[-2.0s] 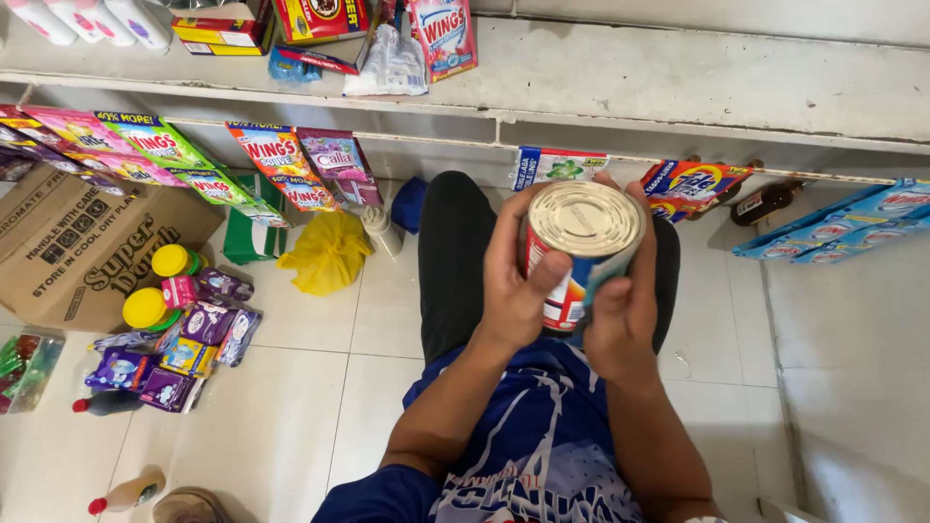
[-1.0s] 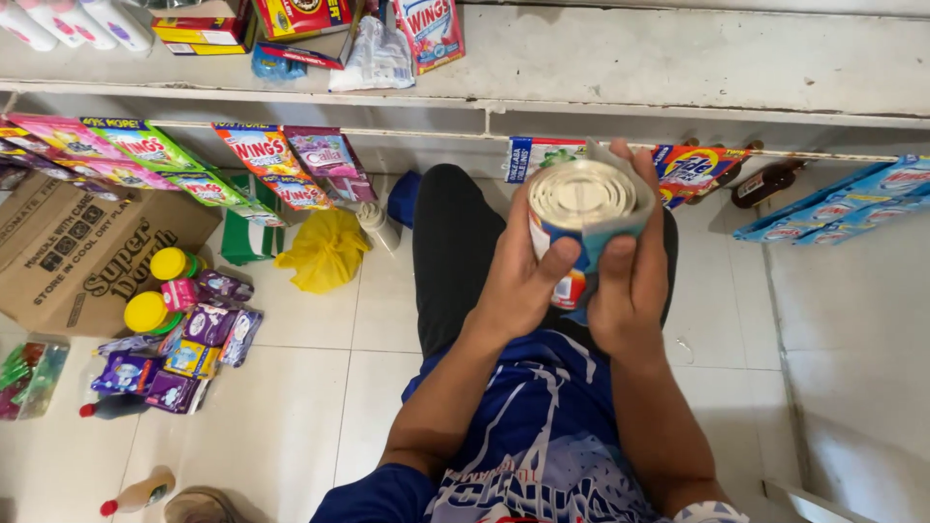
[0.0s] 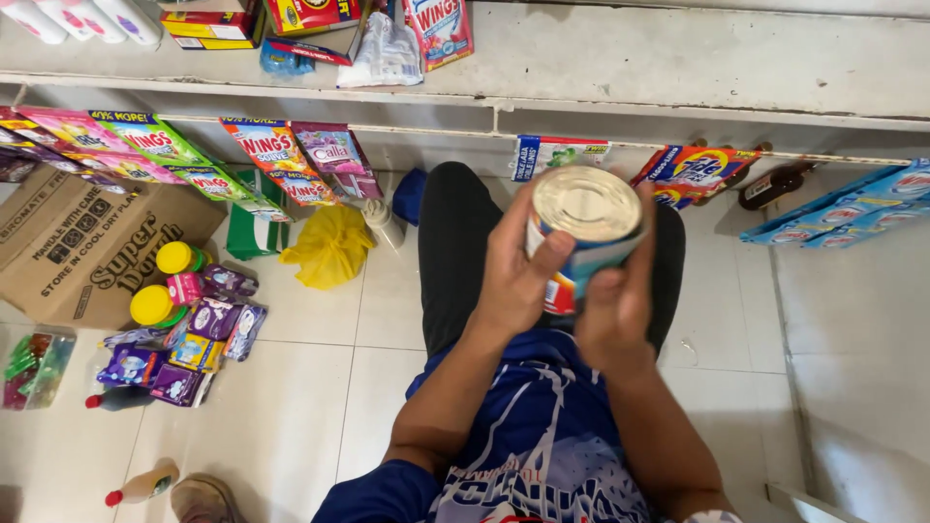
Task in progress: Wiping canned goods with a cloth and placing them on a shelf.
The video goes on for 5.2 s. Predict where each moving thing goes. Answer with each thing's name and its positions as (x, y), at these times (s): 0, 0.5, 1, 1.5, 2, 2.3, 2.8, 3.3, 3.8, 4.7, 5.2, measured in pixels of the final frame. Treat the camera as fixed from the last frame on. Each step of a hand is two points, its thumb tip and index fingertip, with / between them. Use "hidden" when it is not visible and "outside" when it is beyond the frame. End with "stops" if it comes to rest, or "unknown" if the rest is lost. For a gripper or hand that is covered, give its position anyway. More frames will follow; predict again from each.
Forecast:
teal and grey wiping cloth: (610, 259) (627, 262) (612, 264) (638, 249) (620, 276) (632, 270) (640, 261) (626, 254) (634, 254) (622, 237) (643, 238)
left hand: (576, 241)/(572, 173) (587, 255)/(571, 176) (574, 256)/(568, 173) (634, 280)/(587, 177) (617, 269)/(579, 172) (622, 279)/(578, 173) (624, 275)/(584, 173) (615, 256)/(578, 164) (622, 254)/(584, 163) (598, 233)/(571, 160) (607, 240)/(577, 164)
right hand: (605, 277)/(644, 190) (620, 277)/(634, 191) (599, 287)/(631, 194) (636, 259)/(650, 175) (599, 305)/(648, 189) (604, 294)/(652, 174) (608, 287)/(662, 168) (601, 280)/(647, 157) (609, 263)/(651, 157) (605, 267)/(636, 153) (605, 251)/(643, 163)

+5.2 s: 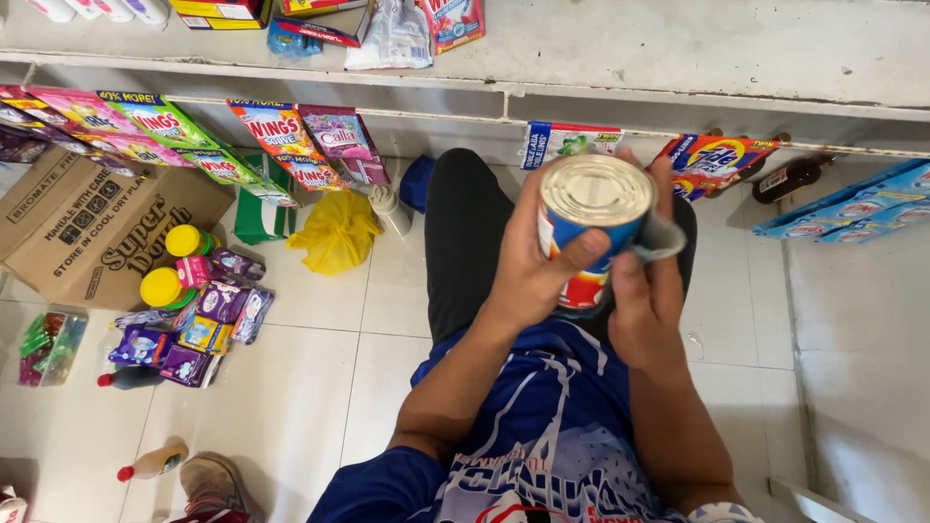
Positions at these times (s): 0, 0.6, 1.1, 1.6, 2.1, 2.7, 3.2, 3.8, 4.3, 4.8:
blue and red Angel milk can: (590, 230) (606, 242) (609, 242) (609, 258) (598, 263) (608, 271) (603, 286) (605, 259) (627, 261) (626, 265)
teal and grey wiping cloth: (655, 240) (656, 248) (664, 243) (665, 260) (650, 263) (629, 301) (630, 319) (620, 295) (672, 271) (670, 276)
left hand: (618, 241)/(590, 162) (641, 267)/(605, 174) (635, 271)/(604, 176) (636, 297)/(616, 194) (604, 270)/(591, 175) (614, 278)/(605, 188) (586, 319)/(598, 211) (574, 276)/(571, 190) (637, 299)/(596, 194) (638, 298)/(608, 196)
right hand: (616, 252)/(658, 162) (662, 255)/(682, 164) (660, 263)/(672, 162) (667, 278)/(668, 183) (644, 271)/(670, 176) (630, 312)/(644, 233) (625, 338)/(638, 251) (600, 307)/(648, 226) (655, 284)/(663, 232) (644, 286)/(681, 210)

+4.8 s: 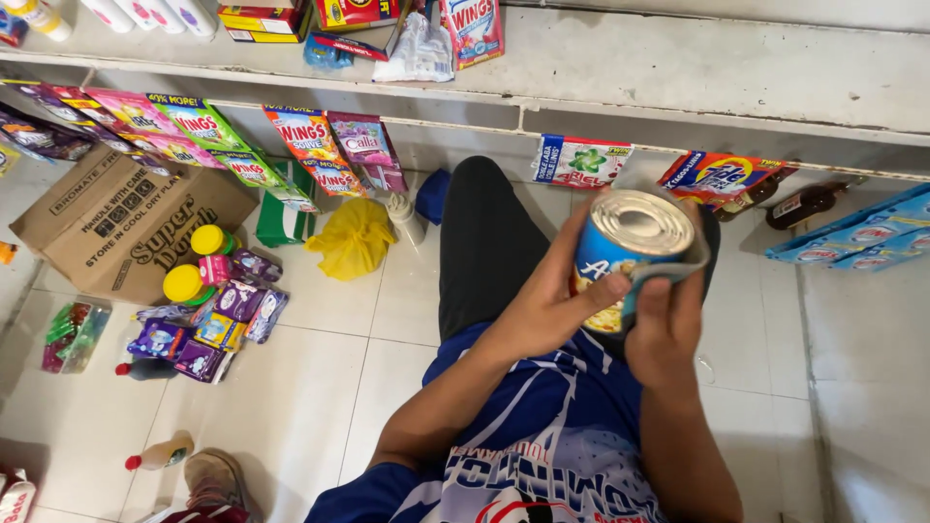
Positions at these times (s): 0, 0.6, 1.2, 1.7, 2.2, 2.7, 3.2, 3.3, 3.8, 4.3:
blue and red Angel milk can: (628, 260) (600, 252) (604, 251) (604, 248) (583, 246) (554, 240) (569, 247) (571, 248) (585, 253) (592, 256)
teal and grey wiping cloth: (670, 272) (656, 251) (645, 274) (650, 269) (628, 277) (588, 285) (609, 267) (618, 256) (639, 253) (649, 260)
left hand: (638, 290)/(614, 196) (595, 272)/(575, 186) (598, 277)/(578, 189) (603, 279)/(585, 184) (577, 270)/(566, 174) (538, 257)/(529, 170) (558, 256)/(550, 178) (561, 257)/(553, 178) (576, 263)/(568, 184) (590, 273)/(579, 186)
right hand: (644, 280)/(682, 211) (639, 262)/(663, 189) (620, 265)/(655, 197) (625, 270)/(664, 213) (596, 290)/(643, 203) (572, 296)/(614, 205) (591, 279)/(617, 199) (607, 266)/(623, 188) (629, 267)/(646, 185) (626, 274)/(651, 181)

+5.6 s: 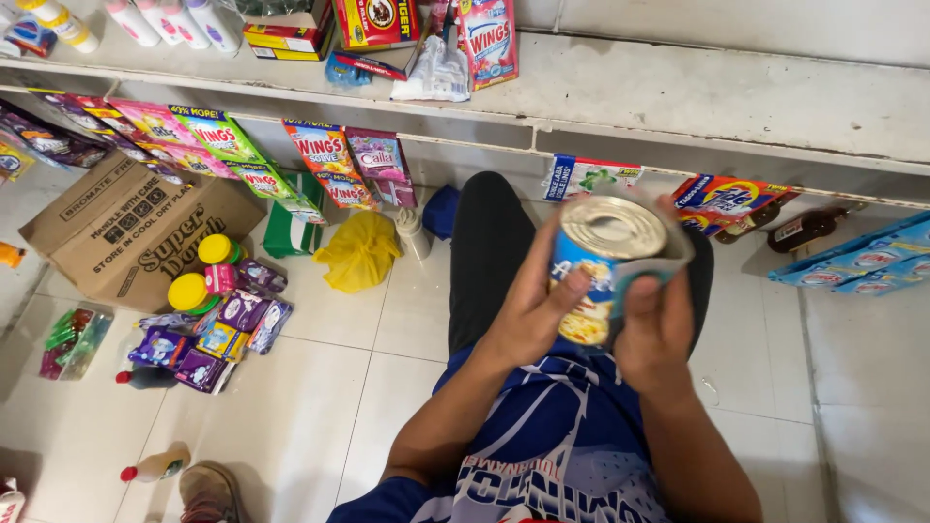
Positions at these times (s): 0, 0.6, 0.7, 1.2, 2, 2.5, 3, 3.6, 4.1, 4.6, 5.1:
blue and red Angel milk can: (600, 269) (590, 260) (580, 256) (582, 254) (600, 262) (610, 261) (656, 260) (657, 257) (671, 262) (666, 251) (645, 266)
teal and grey wiping cloth: (654, 267) (638, 267) (621, 274) (622, 271) (630, 274) (639, 275) (684, 287) (696, 284) (704, 296) (700, 281) (715, 276)
left hand: (594, 281)/(585, 200) (577, 277)/(564, 189) (563, 265)/(553, 184) (567, 266)/(554, 181) (587, 271)/(574, 186) (594, 267)/(590, 189) (595, 274)/(583, 285) (588, 353)/(573, 343) (587, 354)/(579, 329) (602, 249)/(629, 204) (657, 299)/(626, 216)
right hand: (634, 283)/(652, 210) (622, 278)/(644, 193) (605, 286)/(624, 205) (606, 286)/(625, 211) (610, 292)/(656, 204) (622, 293)/(661, 214) (604, 278)/(713, 217) (609, 276)/(717, 215) (631, 282)/(737, 220) (615, 271)/(726, 211) (634, 276)/(712, 218)

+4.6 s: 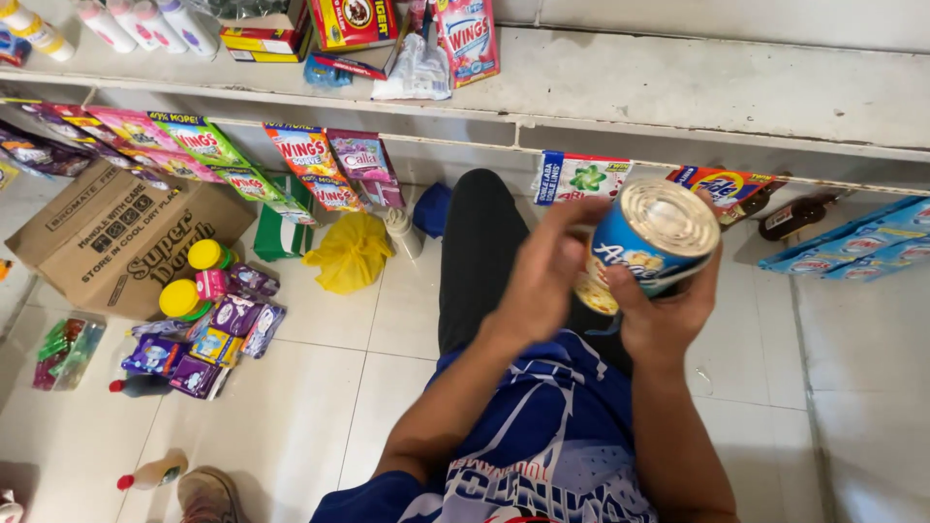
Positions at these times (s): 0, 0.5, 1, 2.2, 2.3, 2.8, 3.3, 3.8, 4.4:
blue and red Angel milk can: (644, 245) (623, 261) (623, 265) outside outside outside outside stops
teal and grey wiping cloth: (679, 275) (692, 270) (688, 276) (694, 235) (694, 243) (683, 244) (679, 247) (684, 254) (705, 282)
left hand: (579, 246)/(608, 199) (636, 294)/(605, 212) (631, 281)/(616, 224) outside outside outside outside outside outside
right hand: (595, 267)/(703, 205) (613, 272)/(688, 211) (647, 303)/(702, 206) (712, 230)/(737, 203) (708, 241)/(731, 215) (688, 244)/(707, 224) (677, 248)/(699, 229) (683, 253)/(701, 236) (707, 278)/(726, 265)

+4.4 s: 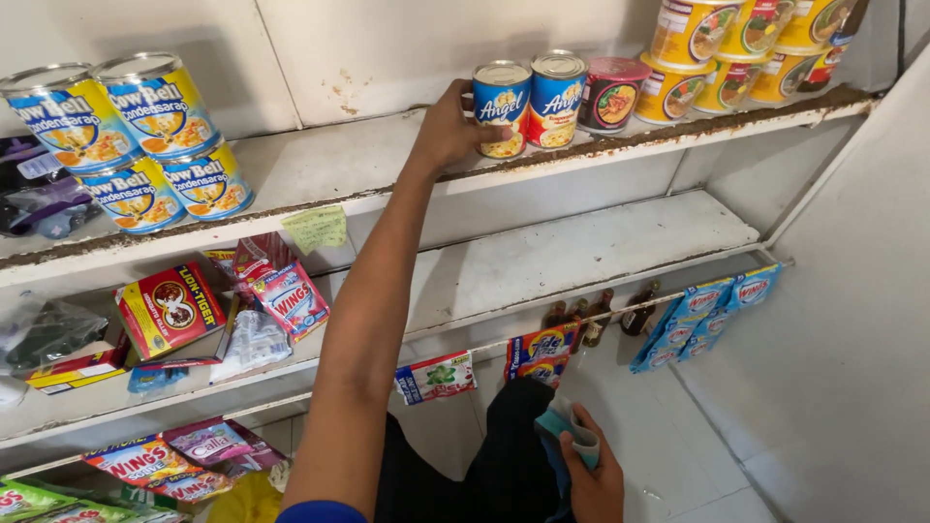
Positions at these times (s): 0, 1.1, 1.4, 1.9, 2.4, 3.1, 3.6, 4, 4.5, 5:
blue and red Angel milk can: (500, 110) (494, 120) (493, 121) (492, 118) (497, 117) (493, 122) (492, 122) (492, 123) (495, 88) hidden
teal and grey wiping cloth: (565, 439) (551, 438) (551, 440) (551, 436) (559, 440) (550, 439) (540, 429) (543, 428) (539, 419) (688, 397)
left hand: (507, 137)/(479, 90) (525, 99)/(473, 51) (553, 106)/(512, 98) (557, 93)/(513, 85) (518, 147)/(463, 68) (496, 154)/(470, 115) (496, 155)/(479, 133) (497, 156)/(478, 133) (576, 185)/(515, 131) (928, 410)/(889, 261)
right hand: (563, 438)/(573, 413) (549, 441)/(562, 412) (543, 440)/(556, 413) (544, 442)/(558, 414) (554, 447)/(568, 418) (546, 447)/(557, 412) (539, 439)/(551, 403) (534, 437)/(548, 406) (544, 413)/(549, 386) (690, 386)/(679, 368)

